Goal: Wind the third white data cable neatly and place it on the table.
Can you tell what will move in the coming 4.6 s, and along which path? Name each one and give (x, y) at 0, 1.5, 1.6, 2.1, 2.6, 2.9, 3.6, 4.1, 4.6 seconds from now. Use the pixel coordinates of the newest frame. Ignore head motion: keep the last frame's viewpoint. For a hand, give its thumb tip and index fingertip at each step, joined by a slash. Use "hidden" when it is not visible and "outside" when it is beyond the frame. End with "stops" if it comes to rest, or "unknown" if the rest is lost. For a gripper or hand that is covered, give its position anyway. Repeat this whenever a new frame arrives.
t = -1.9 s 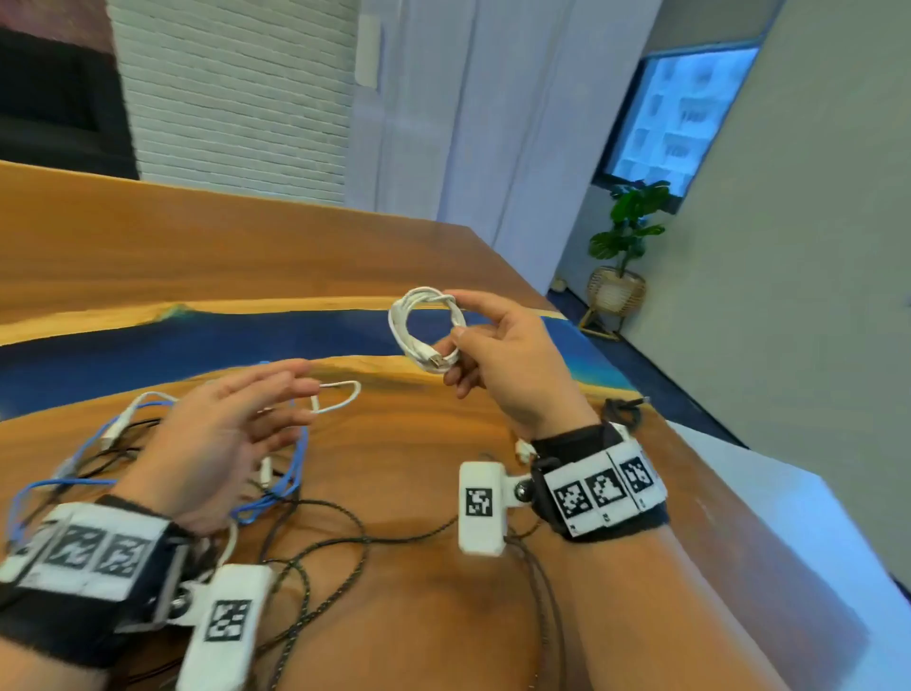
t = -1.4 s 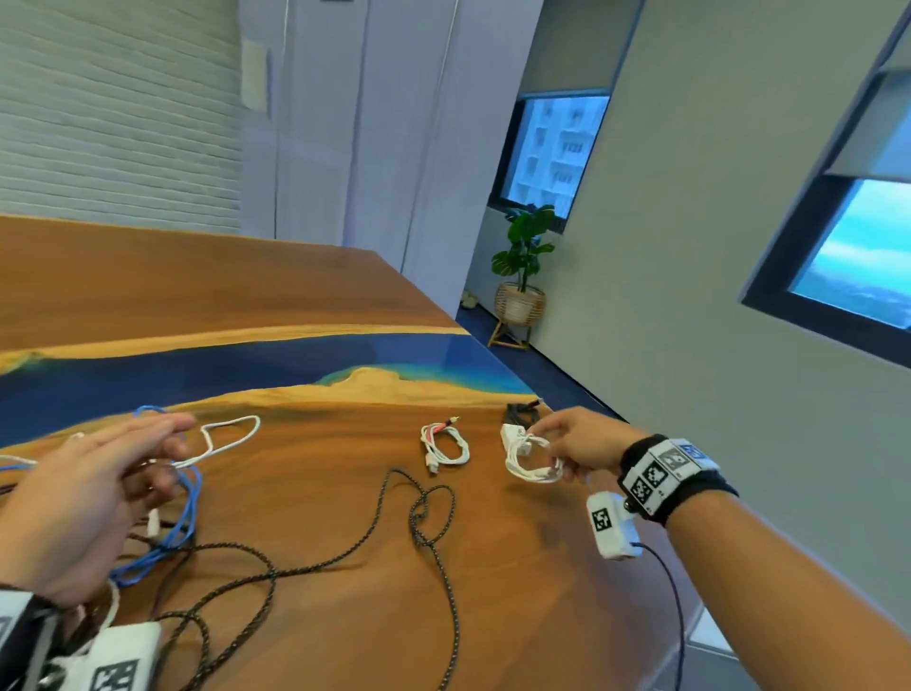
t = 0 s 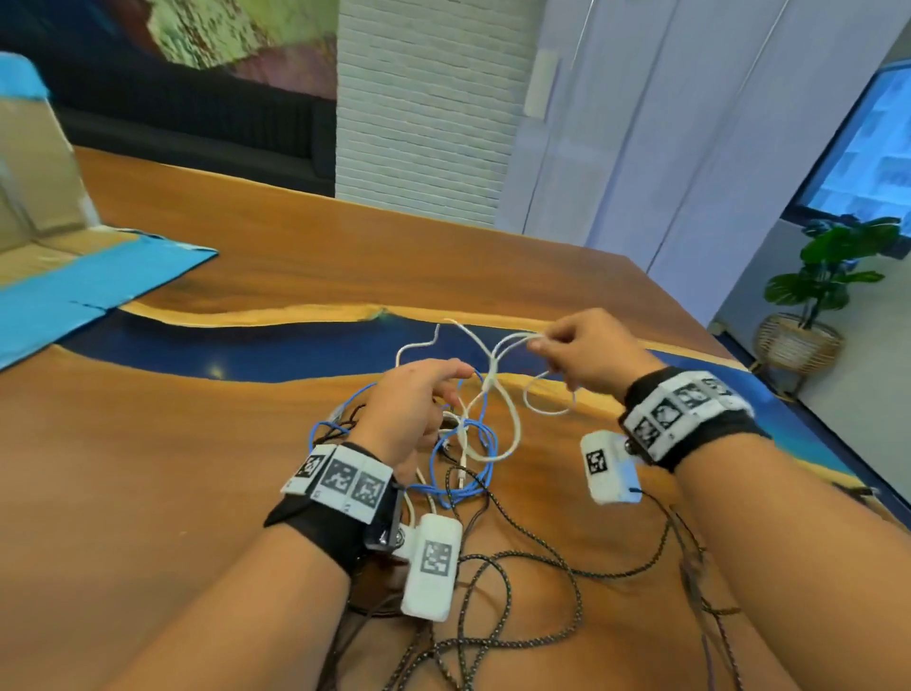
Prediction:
white data cable: (498, 373) (587, 403) (590, 410) (540, 417) (560, 447) (552, 445) (546, 443) (569, 387) (615, 426)
left hand: (456, 365)/(470, 373) (443, 371)/(410, 382) (457, 372)/(424, 385) (521, 395)/(500, 403) (534, 425)/(545, 423) (542, 421)/(546, 437) (494, 370)/(477, 404) (483, 371)/(477, 384) (578, 446)/(586, 440)
right hand: (533, 341)/(543, 366) (679, 409)/(668, 393) (668, 411)/(658, 392) (584, 440)/(577, 422) (595, 437)/(579, 423) (603, 422)/(604, 431) (584, 435)/(554, 451) (702, 391)/(670, 382) (637, 407)/(618, 367)

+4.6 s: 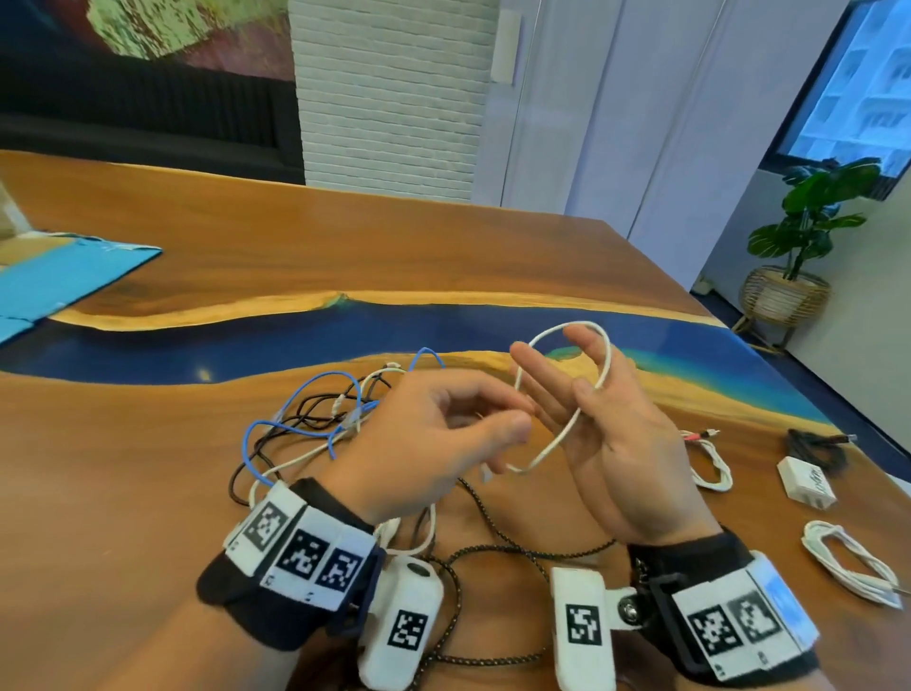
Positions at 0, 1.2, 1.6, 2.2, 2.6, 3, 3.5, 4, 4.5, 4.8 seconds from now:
white data cable: (555, 399) (453, 433) (491, 444) (443, 420) (517, 441) (460, 419) (510, 410) (475, 402) (466, 392) (434, 405)
left hand: (519, 424)/(527, 416) (421, 336)/(452, 316) (489, 410)/(521, 426) (402, 328)/(432, 307) (483, 397)/(514, 444) (392, 320)/(437, 306) (468, 409)/(499, 422) (433, 338)/(476, 366) (433, 337)/(450, 362) (420, 361)/(451, 350)
right hand: (582, 375)/(563, 334) (482, 451)/(459, 442) (537, 408)/(525, 428) (463, 465)/(434, 459) (550, 396)/(534, 410) (494, 442)/(465, 426) (583, 376)/(552, 337) (546, 397)/(523, 396) (513, 417)/(494, 417) (466, 468)/(439, 434)

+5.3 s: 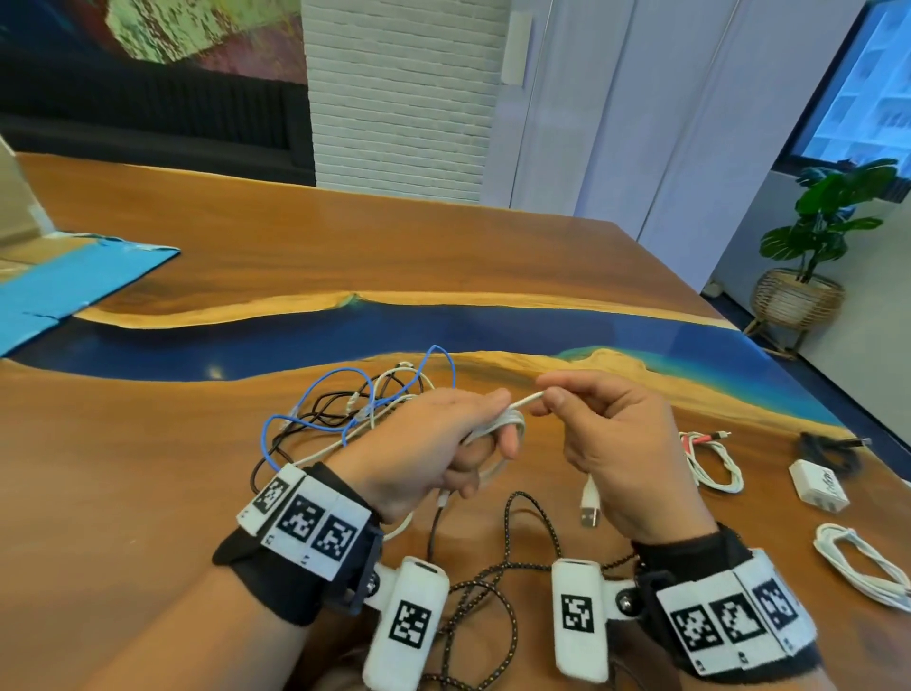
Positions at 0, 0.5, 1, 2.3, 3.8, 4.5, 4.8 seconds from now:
left hand: (506, 389)/(513, 450) (486, 357)/(481, 413) (493, 376)/(486, 427) (495, 399)/(510, 427) (493, 383)/(505, 396) (492, 385)/(503, 400) (481, 377)/(495, 397)
right hand: (554, 393)/(539, 382) (498, 423)/(480, 416) (502, 418)/(491, 421) (558, 399)/(556, 412) (478, 440)/(492, 408) (505, 434)/(511, 398) (528, 412)/(514, 397)

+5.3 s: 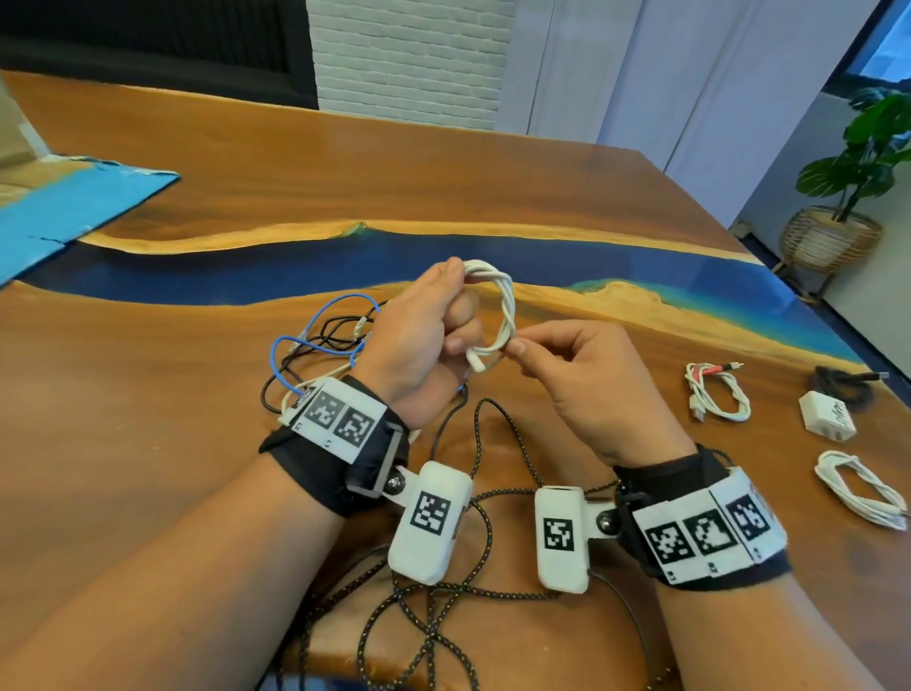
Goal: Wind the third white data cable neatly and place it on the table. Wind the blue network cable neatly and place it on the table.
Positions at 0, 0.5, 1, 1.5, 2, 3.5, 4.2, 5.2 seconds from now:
white data cable: (488, 311) (488, 312) (501, 328) (512, 325) (508, 332) (789, 439) hidden hidden
blue network cable: (322, 339) (322, 339) (322, 339) (322, 339) (322, 339) (322, 339) (409, 352) (457, 266)
off-white cable: (356, 346) (356, 346) (356, 346) (356, 346) (356, 346) hidden (414, 341) (485, 307)
thin black cable: (320, 349) (320, 349) (320, 349) (320, 349) (320, 349) (320, 349) hidden (449, 331)
left hand: (455, 267)/(489, 279) (459, 268)/(487, 279) (501, 307)/(505, 309) (500, 307)/(510, 325) (500, 310)/(510, 324) (463, 289)/(483, 301) (409, 248)/(428, 263) (434, 262)/(452, 269)
right hand: (513, 343)/(497, 338) (505, 342)/(496, 322) (508, 342)/(512, 318) (527, 350)/(547, 318) (507, 359)/(521, 317) (809, 434)/(800, 429) (593, 334)/(577, 326) (530, 282)/(512, 271)

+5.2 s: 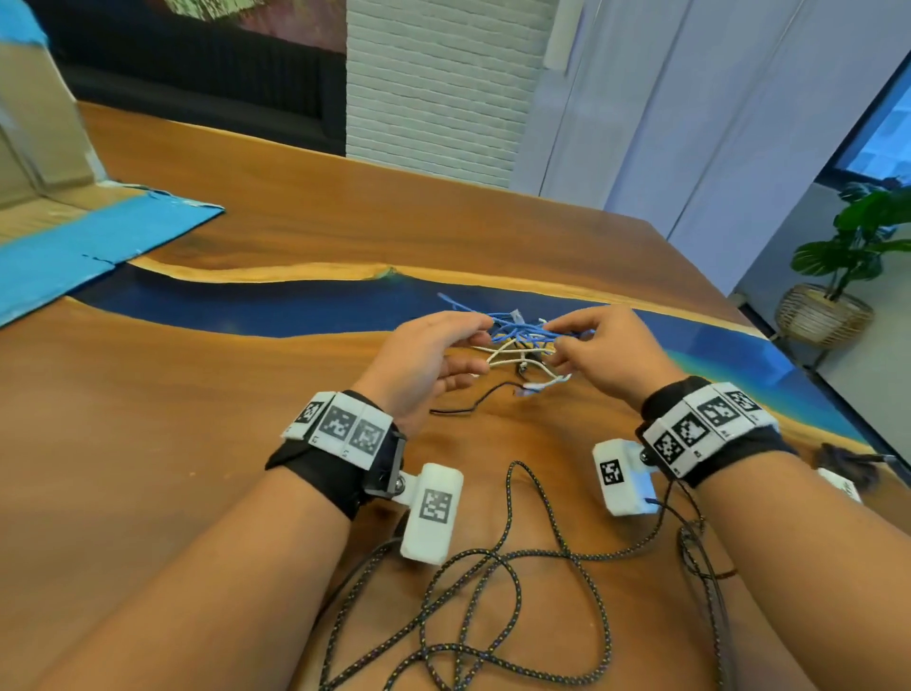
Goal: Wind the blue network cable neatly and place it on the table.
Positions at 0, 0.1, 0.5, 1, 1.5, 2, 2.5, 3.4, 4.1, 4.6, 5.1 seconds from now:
blue network cable: (510, 328) (515, 315) (517, 278) (494, 343) (501, 357) (509, 402) (530, 398) (543, 399) (508, 379) (535, 421) (541, 435)
off-white cable: (521, 363) (583, 410) stops
thin black cable: (491, 385) (527, 362) stops
left hand: (477, 318)/(491, 325) (484, 324)/(499, 330) (483, 309)/(485, 310) (406, 302)/(409, 310) (414, 330)/(424, 311) (475, 321)/(510, 341) (508, 376)/(519, 391) (509, 346)/(502, 383) (397, 290)/(419, 308) (518, 337)/(533, 370) (527, 348)/(534, 383)
right hand: (558, 342)/(541, 330) (558, 319)/(545, 312) (613, 280)/(597, 286) (621, 367)/(605, 363) (626, 381)/(610, 366) (563, 395)/(548, 392) (542, 401)/(576, 334) (576, 374)/(558, 375) (648, 372)/(627, 356) (610, 362)/(584, 345) (616, 357)/(601, 373)

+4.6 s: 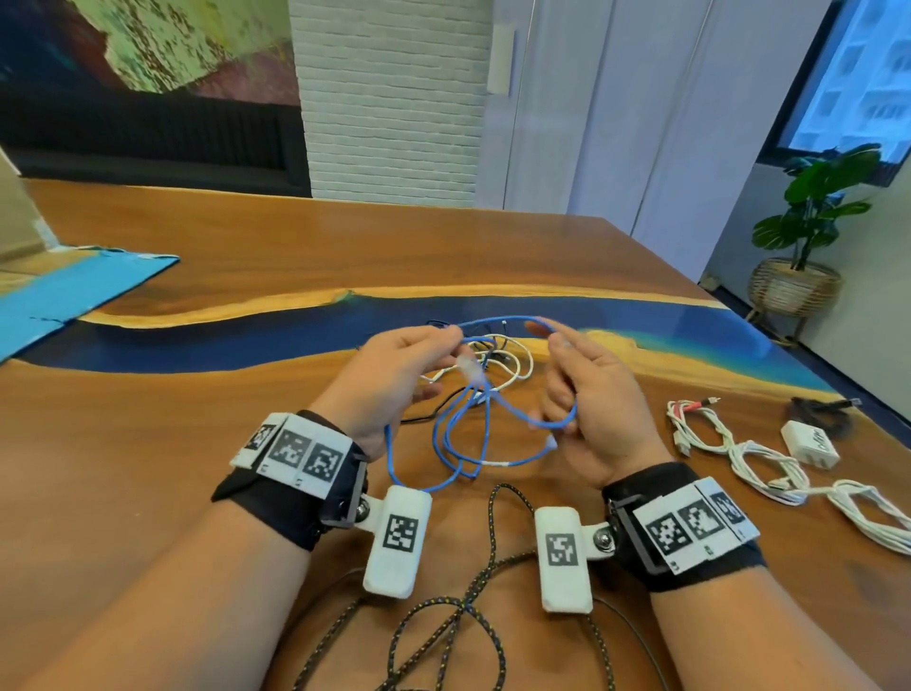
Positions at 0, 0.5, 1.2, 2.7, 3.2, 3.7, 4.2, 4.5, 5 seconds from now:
blue network cable: (481, 406) (488, 418) (459, 371) (465, 371) (518, 407) (567, 381) (433, 347) (453, 353) (466, 377)
left hand: (456, 327)/(473, 356) (466, 335)/(475, 368) (369, 302)/(388, 322) (316, 320)/(330, 315) (466, 341)/(484, 335) (539, 478)/(552, 468) (381, 296)/(405, 327) (428, 330)/(448, 351) (464, 349)/(470, 363)
right hand: (554, 340)/(526, 327) (558, 333)/(543, 350) (551, 394)/(543, 357) (679, 352)/(680, 367) (663, 311)/(628, 325) (674, 294)/(650, 267) (648, 345)/(646, 332) (566, 350)/(577, 339) (489, 407)/(490, 380)

